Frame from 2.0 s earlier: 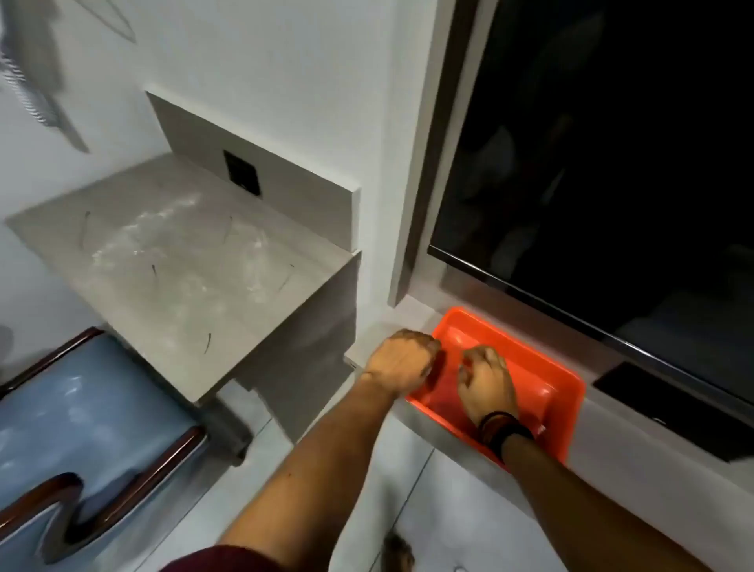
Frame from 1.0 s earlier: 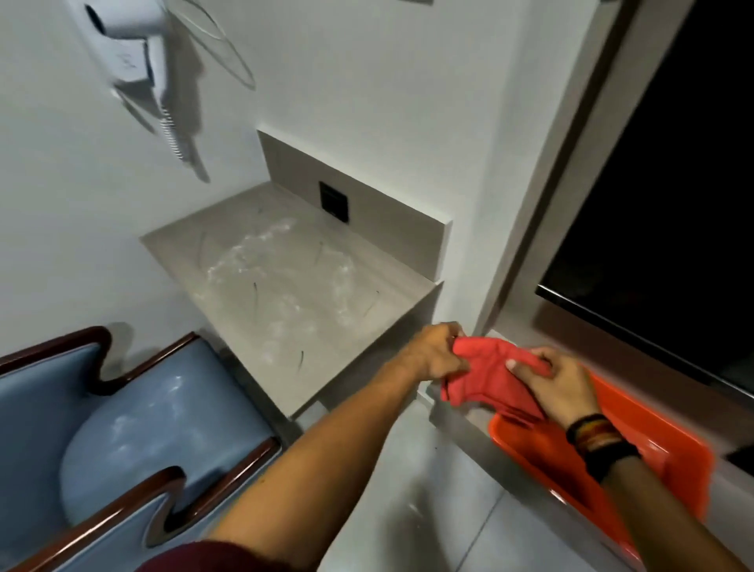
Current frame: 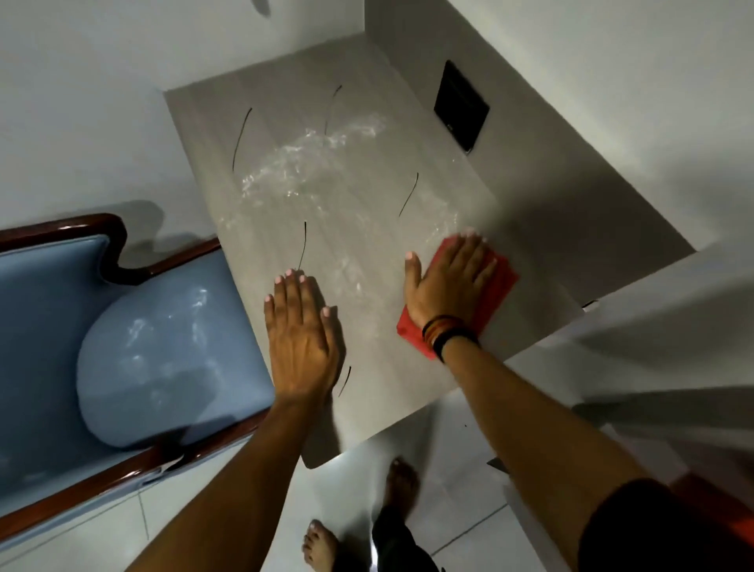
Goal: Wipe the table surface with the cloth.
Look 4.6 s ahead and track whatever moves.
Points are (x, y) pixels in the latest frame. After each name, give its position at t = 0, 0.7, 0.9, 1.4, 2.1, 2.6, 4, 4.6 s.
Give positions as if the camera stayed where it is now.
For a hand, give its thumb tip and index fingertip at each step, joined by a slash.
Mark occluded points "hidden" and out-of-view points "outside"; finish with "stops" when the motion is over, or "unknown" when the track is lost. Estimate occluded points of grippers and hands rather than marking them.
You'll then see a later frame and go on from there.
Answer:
red cloth: (457, 292) (481, 257) (469, 323) (470, 326) (427, 261) (428, 227) (337, 205) (337, 156)
left hand: (323, 308)/(297, 276) (311, 312)/(285, 285) (312, 311)/(285, 286) (280, 272)/(259, 250) (285, 266)/(266, 243) (286, 264)/(267, 242) (283, 260)/(267, 239) (269, 223)/(250, 206)
right hand: (412, 257)/(460, 242) (451, 230)/(476, 210) (432, 292)/(479, 275) (449, 295)/(490, 278) (398, 248)/(408, 222) (402, 207)/(415, 182) (312, 206)/(313, 177) (312, 146)/(322, 125)

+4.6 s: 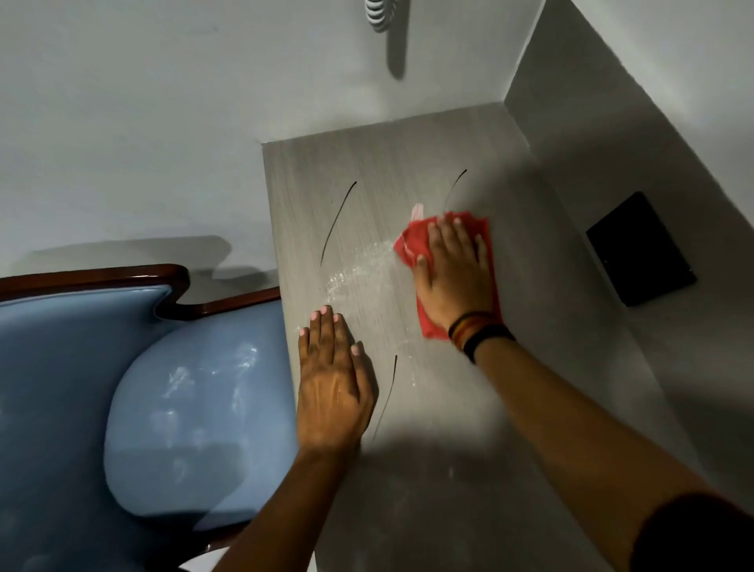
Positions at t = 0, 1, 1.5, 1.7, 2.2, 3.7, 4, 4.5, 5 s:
red cloth: (450, 271) (467, 199) (471, 204) (460, 230) (346, 262) (372, 218) (354, 267) (357, 225) (353, 185)
right hand: (424, 257)/(438, 226) (443, 189)/(460, 164) (447, 197)/(457, 173) (434, 222)/(447, 198) (317, 269)/(307, 236) (343, 227)/(354, 201) (332, 293)/(327, 265) (327, 239)/(328, 211) (324, 192)/(333, 167)

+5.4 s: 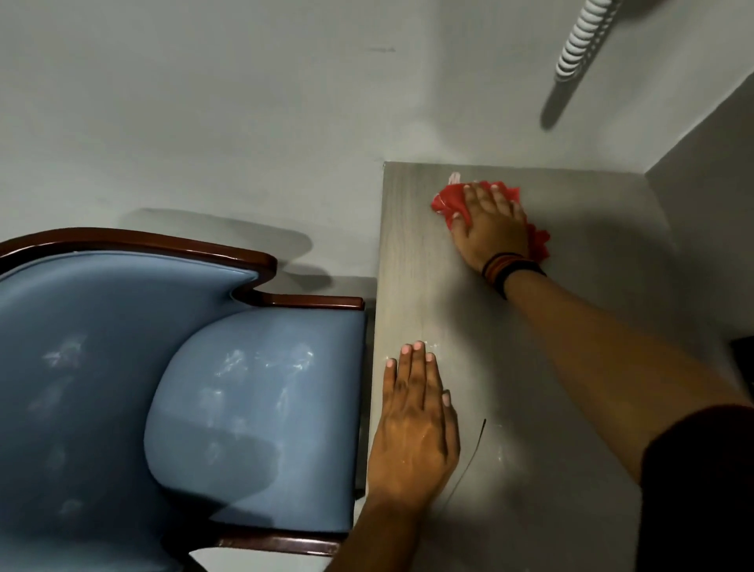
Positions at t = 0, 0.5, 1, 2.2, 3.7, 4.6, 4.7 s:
red cloth: (488, 219) (492, 296) (481, 290) (464, 391) (416, 289) (500, 558) (519, 481)
left hand: (445, 397)/(428, 351) (443, 398)/(428, 352) (531, 268)/(481, 247) (531, 414)/(492, 350) (460, 291)/(433, 252) outside/(526, 495) (601, 512)/(545, 433)
right hand: (459, 218)/(470, 193) (470, 298)/(471, 261) (593, 360)/(605, 323) (594, 368)/(609, 339) (568, 400)/(604, 368) outside/(727, 567) outside/(726, 565)

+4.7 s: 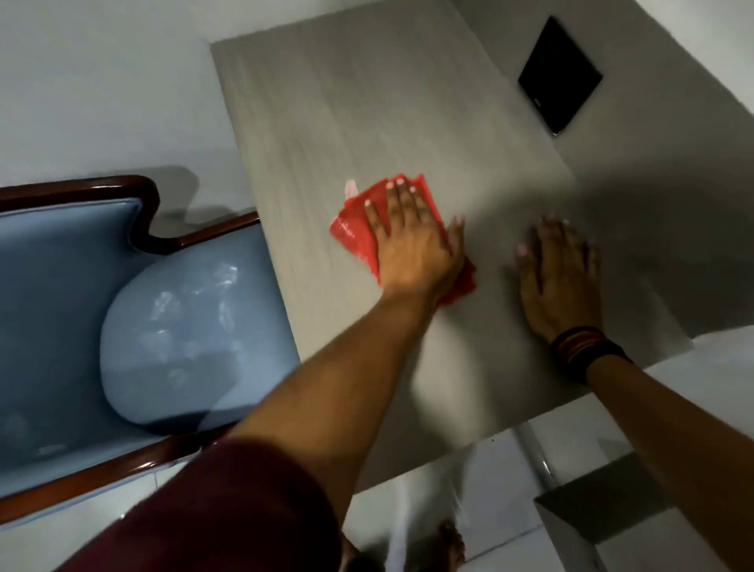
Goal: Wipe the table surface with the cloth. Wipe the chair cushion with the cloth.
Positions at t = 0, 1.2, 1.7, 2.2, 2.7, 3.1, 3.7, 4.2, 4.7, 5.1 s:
red cloth: (401, 238) (434, 337) (435, 391) (445, 435) (188, 353) (224, 312) (201, 337) (183, 356) (181, 294) (226, 354)
left hand: (453, 221)/(408, 197) (493, 333)/(454, 281) (496, 384)/(454, 333) (408, 401)/(398, 372) (146, 345)/(153, 338) (186, 317)/(190, 289) unknown
right hand: (529, 248)/(545, 222) (523, 253)/(540, 230) (535, 280)/(533, 270) (440, 480)/(445, 478) (213, 368)/(221, 350) (246, 346)/(223, 328) unknown

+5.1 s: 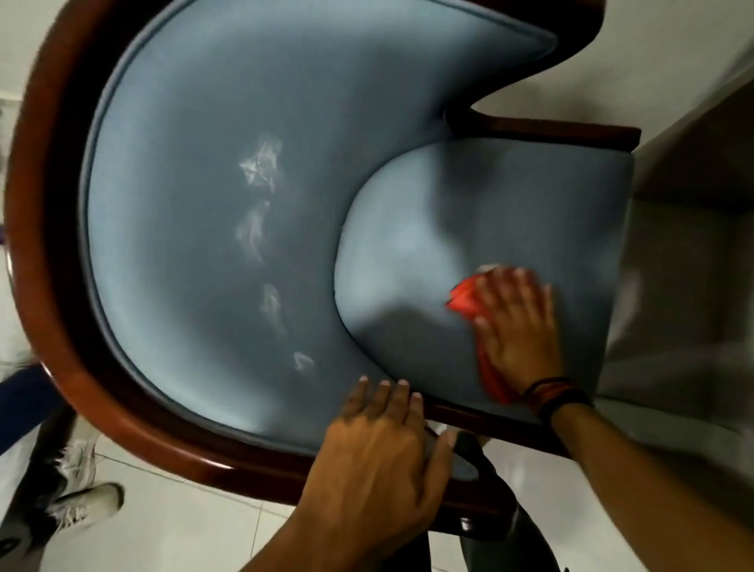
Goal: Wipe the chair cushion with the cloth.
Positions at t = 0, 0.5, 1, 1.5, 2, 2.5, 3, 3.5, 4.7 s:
red cloth: (497, 330) (387, 276) (441, 217) (529, 323) (513, 376) (399, 223) (398, 293) (324, 394) (273, 203)
left hand: (441, 439)/(409, 409) (355, 415)/(342, 390) (365, 424)/(340, 411) (370, 422)/(340, 426) (367, 425)/(336, 428) (371, 423)/(340, 419) (359, 438)/(329, 417) (148, 342)/(205, 273) (137, 342)/(182, 288)
right hand: (481, 318)/(481, 281) (358, 276)/(352, 241) (416, 207)/(434, 172) (508, 297)/(523, 261) (497, 364)/(497, 324) (375, 219)/(375, 186) (411, 239)/(369, 247) (292, 349)/(322, 326) (254, 188)/(291, 153)

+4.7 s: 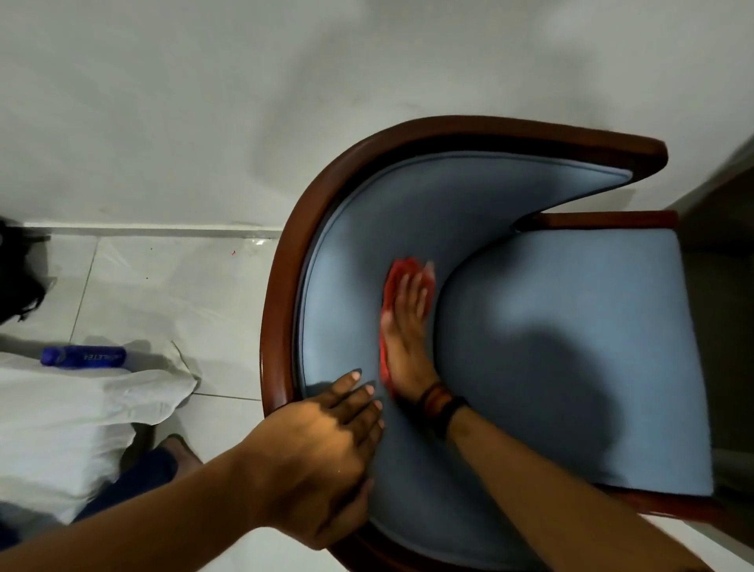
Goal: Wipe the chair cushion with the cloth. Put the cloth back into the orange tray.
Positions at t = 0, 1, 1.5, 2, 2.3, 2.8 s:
red cloth: (404, 318) (602, 479) outside hidden hidden hidden
left hand: (356, 479)/(367, 416) (558, 392)/(509, 414) outside unknown

